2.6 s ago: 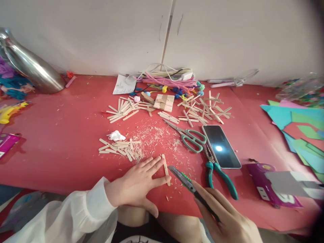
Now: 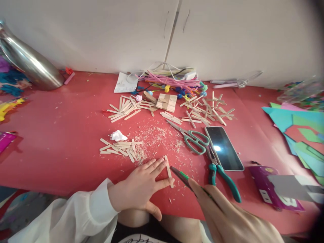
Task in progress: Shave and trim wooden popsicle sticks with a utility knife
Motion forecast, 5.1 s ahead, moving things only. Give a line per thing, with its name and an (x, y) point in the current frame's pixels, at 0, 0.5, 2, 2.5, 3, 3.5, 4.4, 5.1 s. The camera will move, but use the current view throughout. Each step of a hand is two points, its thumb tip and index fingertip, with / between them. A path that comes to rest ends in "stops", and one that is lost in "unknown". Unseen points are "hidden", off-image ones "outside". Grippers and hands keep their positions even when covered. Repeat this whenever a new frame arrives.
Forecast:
green and black utility knife: (192, 186) (192, 185) hidden hidden (191, 182) (186, 177) (211, 200) (198, 194)
left hand: (166, 222)/(174, 178) (167, 222)/(174, 178) (166, 222)/(174, 177) (166, 223)/(174, 177) (166, 222)/(174, 177) (165, 222)/(175, 177) (157, 162)/(163, 160) (163, 199)/(166, 178)

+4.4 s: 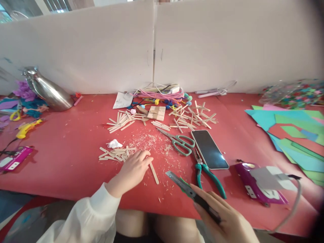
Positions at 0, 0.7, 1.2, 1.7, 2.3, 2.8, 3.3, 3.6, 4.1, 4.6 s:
green and black utility knife: (193, 195) (182, 191) (180, 189) (179, 189) (178, 189) (176, 188) (180, 187) (178, 194) stops
wooden popsicle stick: (153, 172) (154, 171) (158, 174) (158, 174) (157, 173) (157, 173) (158, 173) (157, 174) stops
left hand: (147, 164)/(153, 163) (153, 198)/(156, 179) (154, 216)/(160, 178) (156, 218)/(162, 178) (157, 220)/(162, 179) (157, 220)/(163, 180) (159, 221)/(163, 180) (158, 220)/(163, 181) (158, 224)/(164, 182) (159, 219)/(165, 180)
right hand: (198, 203)/(192, 187) (186, 196)/(180, 183) (185, 196)/(179, 184) (186, 198)/(178, 183) (184, 197)/(177, 182) (186, 195)/(174, 180) (183, 190)/(175, 182) (183, 201)/(178, 188) (185, 204)/(178, 187) (186, 203)/(179, 186)

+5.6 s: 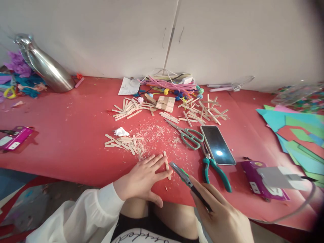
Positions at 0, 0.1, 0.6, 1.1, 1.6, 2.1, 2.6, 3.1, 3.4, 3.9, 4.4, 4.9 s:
green and black utility knife: (191, 186) (191, 186) (189, 185) (187, 183) (188, 183) (186, 182) (186, 181) (185, 180) (181, 180) (185, 189) (154, 242) (192, 192)
right hand: (197, 192)/(190, 178) (195, 192)/(189, 179) (195, 194)/(189, 178) (199, 197)/(185, 178) (199, 198)/(188, 179) (198, 196)/(188, 178) (203, 203)/(185, 181) (192, 187)/(186, 174) (190, 192)/(181, 175) (189, 197)/(184, 181) outside/(139, 242) (179, 200)/(177, 192)

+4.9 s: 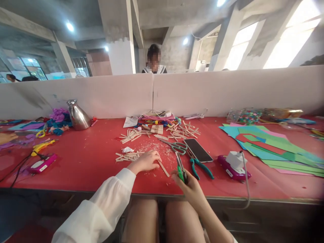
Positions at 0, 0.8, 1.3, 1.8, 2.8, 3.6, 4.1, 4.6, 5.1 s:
green and black utility knife: (181, 170) (187, 174) (184, 175) (182, 176) (177, 171) (180, 175) (179, 174) (175, 170) (173, 166)
left hand: (158, 166)/(161, 163) (157, 170)/(160, 162) (159, 165)/(160, 168) (157, 185)/(162, 167) (160, 203)/(170, 175) (160, 202)/(170, 175) (160, 202)/(170, 175) (160, 202)/(170, 176) (162, 204)/(170, 176)
right hand: (173, 176)/(173, 176) (189, 176)/(183, 167) (186, 180)/(182, 170) (184, 183)/(179, 172) (183, 174)/(172, 169) (187, 179)/(176, 170) (185, 177)/(174, 169) (181, 172)/(170, 169) (180, 168)/(171, 169)

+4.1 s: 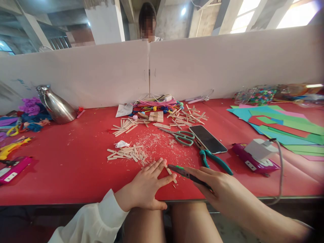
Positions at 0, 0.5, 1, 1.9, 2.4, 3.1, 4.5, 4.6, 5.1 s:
green and black utility knife: (189, 175) (184, 171) (182, 166) (190, 174) (188, 172) (187, 171) (188, 174) (185, 173) (197, 179)
right hand: (199, 180)/(182, 169) (193, 174)/(177, 169) (192, 169)/(179, 170) (197, 176)/(181, 170) unknown

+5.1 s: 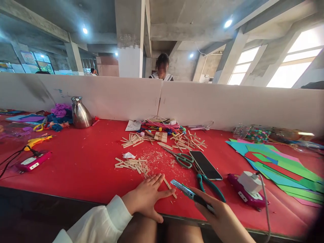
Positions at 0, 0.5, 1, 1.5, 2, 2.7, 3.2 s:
green and black utility knife: (193, 196) (194, 211) (189, 199) (195, 197) (195, 197) (191, 193) (189, 190)
left hand: (165, 231)/(175, 190) (164, 178)/(165, 178) (170, 207)/(170, 193) (175, 231)/(174, 188) (178, 237)/(175, 191) (178, 240)/(178, 193) (167, 227)/(178, 194)
right hand: (194, 201)/(187, 189) (201, 219)/(190, 202) (196, 205)/(186, 192) (204, 202)/(190, 190) (203, 203)/(189, 191) (200, 197)/(185, 187) (196, 194)/(184, 187)

